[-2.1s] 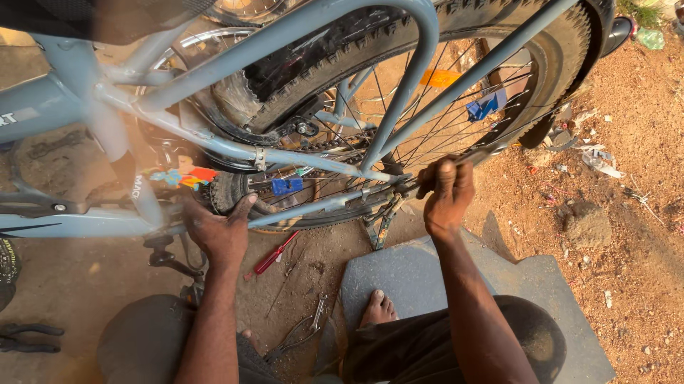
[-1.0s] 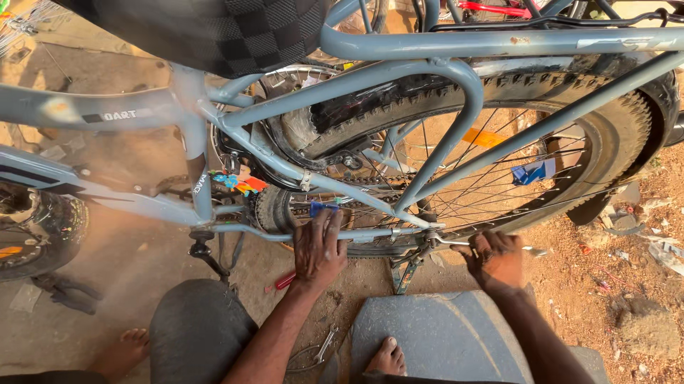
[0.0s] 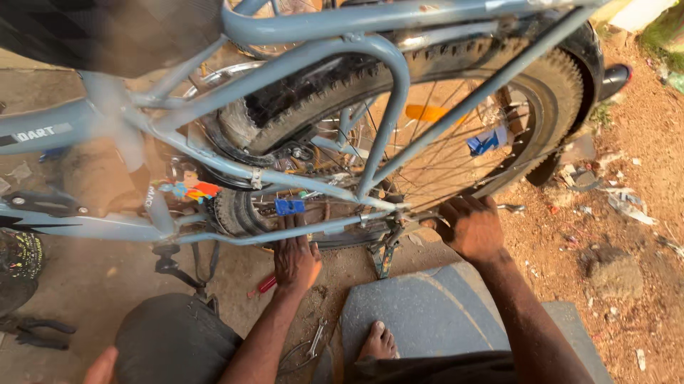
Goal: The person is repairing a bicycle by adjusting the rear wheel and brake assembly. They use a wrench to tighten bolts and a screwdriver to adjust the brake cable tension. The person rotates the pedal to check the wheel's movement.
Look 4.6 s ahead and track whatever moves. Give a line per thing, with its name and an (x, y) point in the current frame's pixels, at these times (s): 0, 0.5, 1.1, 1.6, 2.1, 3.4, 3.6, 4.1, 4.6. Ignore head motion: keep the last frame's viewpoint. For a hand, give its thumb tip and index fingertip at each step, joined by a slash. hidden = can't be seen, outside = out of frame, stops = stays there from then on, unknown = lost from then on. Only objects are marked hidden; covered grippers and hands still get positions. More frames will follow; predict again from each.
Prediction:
bicycle rear wheel: (398, 146) (404, 147) (387, 152) (390, 152) (393, 155) (410, 139) stops
left hand: (315, 245)/(297, 213) (370, 289)/(359, 290) (321, 246)/(312, 224) (315, 239)/(303, 215) (351, 272)/(343, 262) (325, 248)/(312, 222) (344, 253)/(333, 226) (301, 248)/(292, 250) (275, 227)/(244, 233)

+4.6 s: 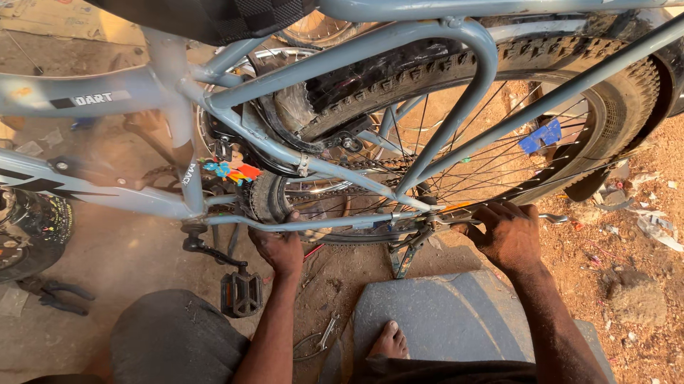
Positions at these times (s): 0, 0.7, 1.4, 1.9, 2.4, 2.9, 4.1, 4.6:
metal ring wrench: (500, 220) (494, 220) (494, 217) (496, 219) (506, 217) (502, 213) (417, 214) (505, 206)
left hand: (299, 214)/(267, 217) (307, 226)/(301, 227) (294, 226)/(283, 223) (290, 227)/(281, 219) (223, 213)/(241, 202) (231, 201)/(244, 186) (229, 211)/(238, 204) (340, 232)/(320, 206)
right hand: (459, 227)/(471, 213) (453, 225)/(467, 212) (451, 227)/(468, 219) (452, 226)/(466, 217) (531, 195)/(526, 204) (547, 190)/(542, 187) (407, 207)/(398, 198) (492, 217)/(506, 209)

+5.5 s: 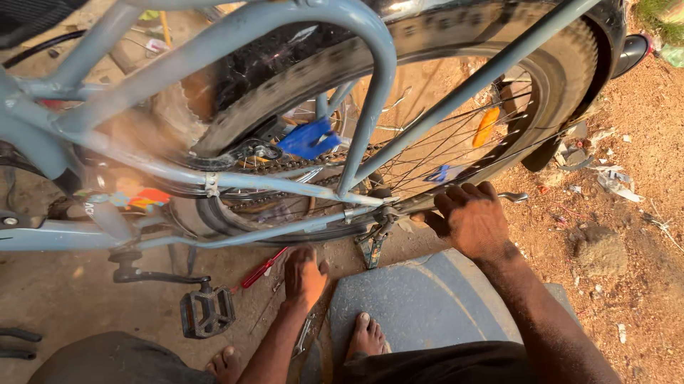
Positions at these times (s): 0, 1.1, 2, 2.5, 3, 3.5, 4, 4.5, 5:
bicycle rear wheel: (383, 130) (372, 146) (376, 142) (368, 132) (378, 138) (383, 150) stops
black pedal with orange reflector: (207, 311) (207, 311) (207, 311) (207, 311) (207, 311) (214, 303) (235, 302) (204, 292) (245, 299)
left hand: (325, 262)/(314, 248) (298, 244)/(277, 219) (309, 241)/(296, 220) (313, 241)/(303, 221) (297, 258)/(292, 256) (223, 288)/(180, 306) (222, 281)/(239, 284) (187, 283)/(225, 280) (250, 287)/(224, 293)
right hand: (427, 218)/(441, 204) (413, 221)/(436, 207) (417, 219)/(438, 209) (412, 220)/(422, 204) (412, 219)/(425, 205) (407, 222)/(428, 209) stops

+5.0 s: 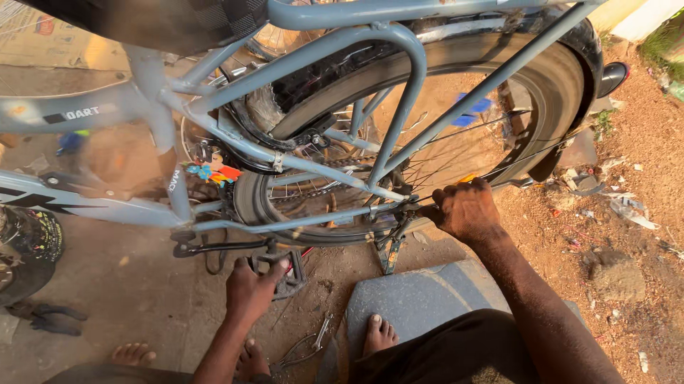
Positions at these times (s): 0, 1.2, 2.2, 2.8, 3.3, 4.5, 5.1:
bicycle rear wheel: (406, 141) (406, 141) (406, 141) (406, 141) (406, 141) (414, 124) (401, 137)
black pedal with orange reflector: (279, 274) (244, 255) (244, 255) (244, 255) (273, 261) (261, 273) (261, 273)
left hand: (285, 264)/(260, 270) (264, 185)/(224, 165) (222, 173)/(228, 172) (232, 186)/(221, 168) (292, 218)/(282, 223) (324, 222)/(322, 211) (325, 215)/(326, 192)
right hand: (421, 213)/(441, 201) (420, 212)/(440, 202) (422, 214)/(438, 198) (421, 213)/(441, 203) (421, 211)/(439, 200) (459, 203)/(471, 192) (450, 211)/(473, 206)

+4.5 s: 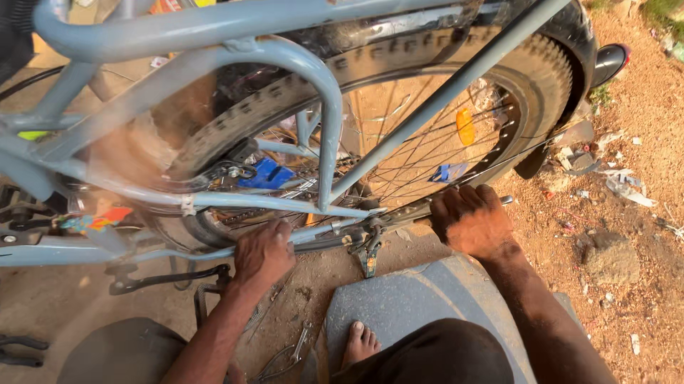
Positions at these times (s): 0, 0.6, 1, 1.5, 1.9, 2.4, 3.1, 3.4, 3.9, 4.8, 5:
metal ring wrench: (449, 211) (440, 217) (441, 223) (439, 224) (441, 222) (443, 228) (439, 227) (448, 228) (446, 230) stops
bicycle rear wheel: (363, 144) (360, 151) (350, 166) (340, 158) (351, 161) (353, 168) (340, 176) (343, 165) (338, 169) (344, 173) (351, 167)
left hand: (289, 244)/(285, 233) (288, 237)/(286, 212) (279, 248)/(275, 232) (281, 246)/(276, 235) (291, 251)/(282, 237) (289, 251)/(280, 242) (367, 242)/(340, 222) (379, 243)/(353, 211) (379, 246)/(358, 221) (377, 245)/(361, 224) (377, 245)/(362, 227)
right hand: (432, 220)/(445, 207) (421, 232)/(447, 223) (434, 227)/(461, 210) (455, 222)/(470, 223) (439, 227)/(463, 219) (434, 235)/(465, 227) (443, 228)/(462, 224) (448, 227)/(464, 223) (436, 232)/(462, 228) (443, 243)/(467, 243) (457, 241)/(462, 237)

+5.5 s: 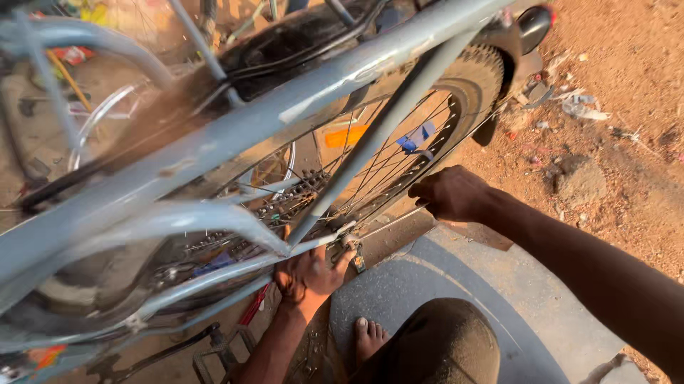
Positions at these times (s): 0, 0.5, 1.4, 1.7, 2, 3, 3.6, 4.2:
metal ring wrench: (411, 211) (371, 279) (314, 283) (300, 327) (304, 335) (283, 357) (284, 344) (317, 316)
bicycle rear wheel: (294, 192) (300, 208) stops
black pedal with orange reflector: (227, 359) (227, 359) outside (227, 383) (229, 380) outside outside outside
left hand: (349, 258)/(326, 232) (259, 355)/(233, 344) outside/(208, 375) (227, 381)/(226, 379) (231, 378)/(231, 369) outside outside (156, 316)/(131, 299)
right hand: (423, 202)/(414, 197) (375, 286)/(355, 290) (304, 291)/(311, 289) (288, 343)/(285, 345) (302, 348)/(300, 345) (281, 363)/(279, 364) (276, 352)/(281, 354) (324, 325)/(321, 326)

